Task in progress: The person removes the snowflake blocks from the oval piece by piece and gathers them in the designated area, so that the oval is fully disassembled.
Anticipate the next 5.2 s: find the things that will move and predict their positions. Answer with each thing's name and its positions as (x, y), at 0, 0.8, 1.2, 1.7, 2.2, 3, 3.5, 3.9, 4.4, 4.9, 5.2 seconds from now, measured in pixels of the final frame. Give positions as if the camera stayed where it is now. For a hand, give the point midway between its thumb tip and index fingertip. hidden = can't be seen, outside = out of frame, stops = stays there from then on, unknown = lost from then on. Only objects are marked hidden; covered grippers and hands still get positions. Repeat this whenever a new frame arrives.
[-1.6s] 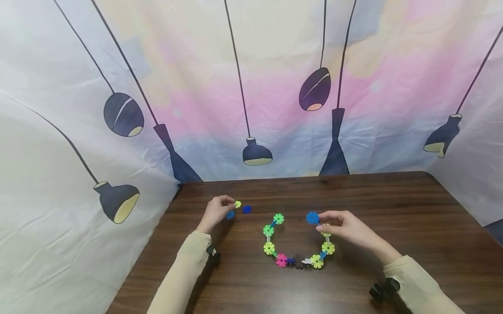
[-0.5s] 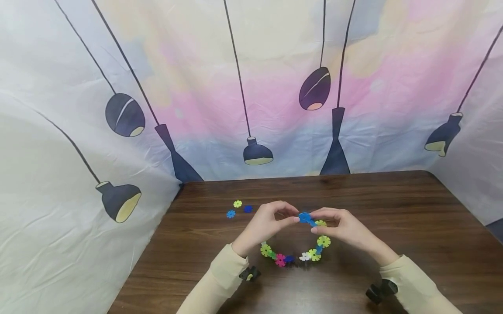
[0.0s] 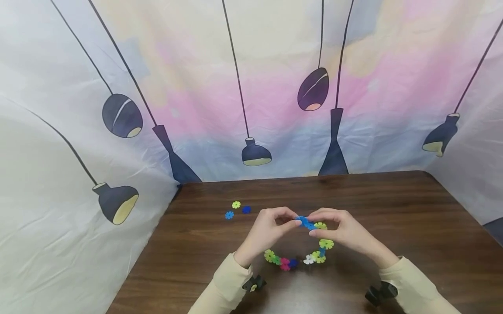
multicolored snowflake block chain: (293, 263) (303, 263) (303, 262) (302, 267) (303, 268) (301, 272) stops
blue snowflake block: (302, 220) (246, 185) (219, 183) (209, 193) (215, 201) (218, 211) stops
blue snowflake block: (310, 226) (318, 219) (316, 216) (315, 218) (316, 218) (313, 222) (311, 220) (311, 221) (310, 221) stops
yellow-green snowflake block: (320, 229) (328, 222) (326, 220) (326, 221) (326, 222) (324, 225) (322, 222) (322, 224) (321, 223) stops
left hand: (295, 224) (240, 189) (212, 184) (201, 193) (207, 201) (209, 210) (209, 210) (210, 210) (213, 201) (259, 204) (282, 217)
right hand: (303, 227) (310, 220) (311, 217) (311, 219) (312, 221) (311, 223) stops

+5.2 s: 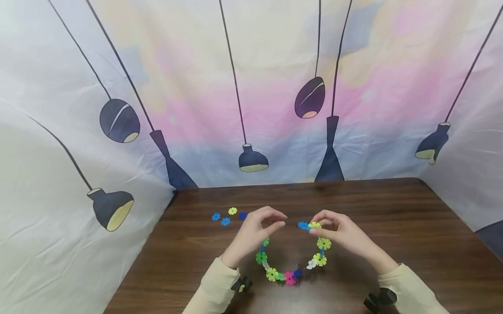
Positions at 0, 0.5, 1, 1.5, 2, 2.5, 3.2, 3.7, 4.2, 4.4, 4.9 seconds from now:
multicolored snowflake block chain: (295, 277) (293, 281) (294, 289) (294, 292) (289, 294) (291, 292) (294, 299) (297, 293) (297, 280) (297, 281) (302, 284)
blue snowflake block: (303, 226) (301, 231) (302, 236) (297, 238) (298, 243) (300, 239) (300, 240) (292, 231) (224, 192) (206, 195) (201, 218)
yellow-green snowflake block: (314, 228) (309, 233) (308, 237) (307, 239) (305, 242) (306, 239) (306, 242) (308, 234) (310, 231) stops
white snowflake block: hidden (315, 242) (315, 246) (314, 248) (311, 251) (312, 246) (314, 251) (315, 243) (316, 237) stops
left hand: (280, 223) (293, 237) (294, 242) (295, 244) (293, 246) (292, 242) (294, 247) (285, 236) (219, 193) (201, 196) (193, 219)
right hand: (306, 229) (302, 233) (301, 237) (302, 239) (302, 243) (303, 239) (303, 243) (303, 236) (304, 229) stops

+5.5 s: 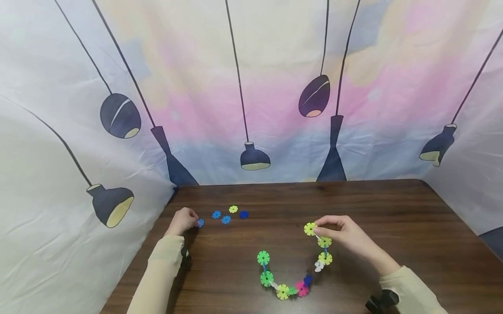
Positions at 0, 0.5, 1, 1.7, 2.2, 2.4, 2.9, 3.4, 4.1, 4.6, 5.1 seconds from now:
left hand: (190, 223) (194, 217) (213, 210) (252, 207) (279, 214) (289, 220) (299, 228) (299, 228) (298, 227) stops

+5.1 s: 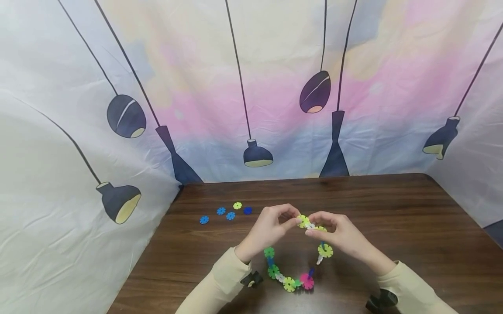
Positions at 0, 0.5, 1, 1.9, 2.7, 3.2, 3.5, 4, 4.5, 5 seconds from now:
multicolored snowflake block chain: (308, 280) (309, 278) (310, 278) (315, 276) (314, 275) (317, 272) (319, 275) (319, 274) (323, 275) (326, 274)
yellow-green snowflake block: (303, 222) (303, 223) (301, 222) (300, 224) (300, 224) (298, 220) (279, 207) (226, 200) (207, 203) (207, 215)
white snowflake block: (310, 226) (310, 227) (309, 226) (310, 229) (310, 229) (312, 224) (316, 222) (319, 220) (325, 221) (327, 220)
left hand: (296, 221) (295, 223) (293, 223) (298, 229) (298, 230) (294, 222) (275, 210) (223, 197) (198, 203) (199, 213)
right hand: (301, 227) (300, 229) (300, 227) (300, 229) (301, 230) (304, 226) (308, 224) (312, 222) (319, 224) (321, 222)

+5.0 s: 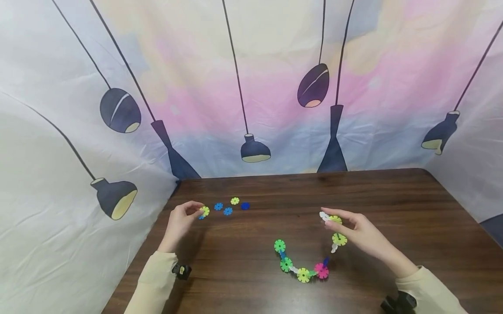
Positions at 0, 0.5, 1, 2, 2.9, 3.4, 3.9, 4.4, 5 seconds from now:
multicolored snowflake block chain: (322, 270) (322, 270) (321, 273) (321, 267) (311, 282) (312, 284) (313, 289) (313, 294) (313, 297)
yellow-green snowflake block: (204, 211) (207, 224) (209, 226) hidden (207, 226) stops
white snowflake block: (325, 216) (323, 217) (322, 218) (314, 215) (300, 231) (300, 232) (302, 236) (300, 239) (299, 241)
left hand: (196, 209) (199, 223) (201, 225) (243, 206) (292, 234) (292, 237) (292, 239) (290, 243) (289, 247)
right hand: (318, 219) (318, 219) (317, 221) (311, 216) (297, 232) (301, 236) (305, 238) (303, 241) (302, 244)

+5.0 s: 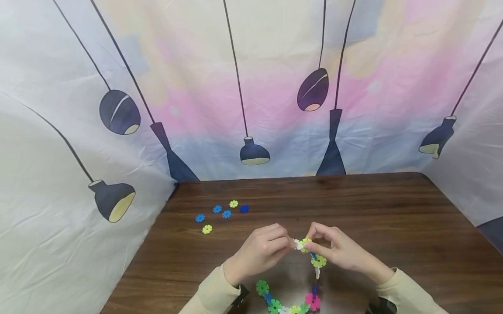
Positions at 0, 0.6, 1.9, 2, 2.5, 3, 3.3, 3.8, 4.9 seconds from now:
multicolored snowflake block chain: (314, 301) (315, 297) (317, 296) (318, 295) (314, 300) (317, 295) (327, 279) (321, 273) (319, 286)
white snowflake block: (299, 244) (298, 242) (298, 240) (299, 240) (300, 242) (298, 242) (278, 222) (225, 187) (226, 219)
left hand: (289, 250) (289, 247) (287, 245) (288, 245) (292, 245) (289, 246) (268, 226) (219, 189) (218, 220)
right hand: (302, 247) (303, 246) (302, 243) (302, 243) (300, 245) (300, 244) (312, 228) (312, 223) (304, 229)

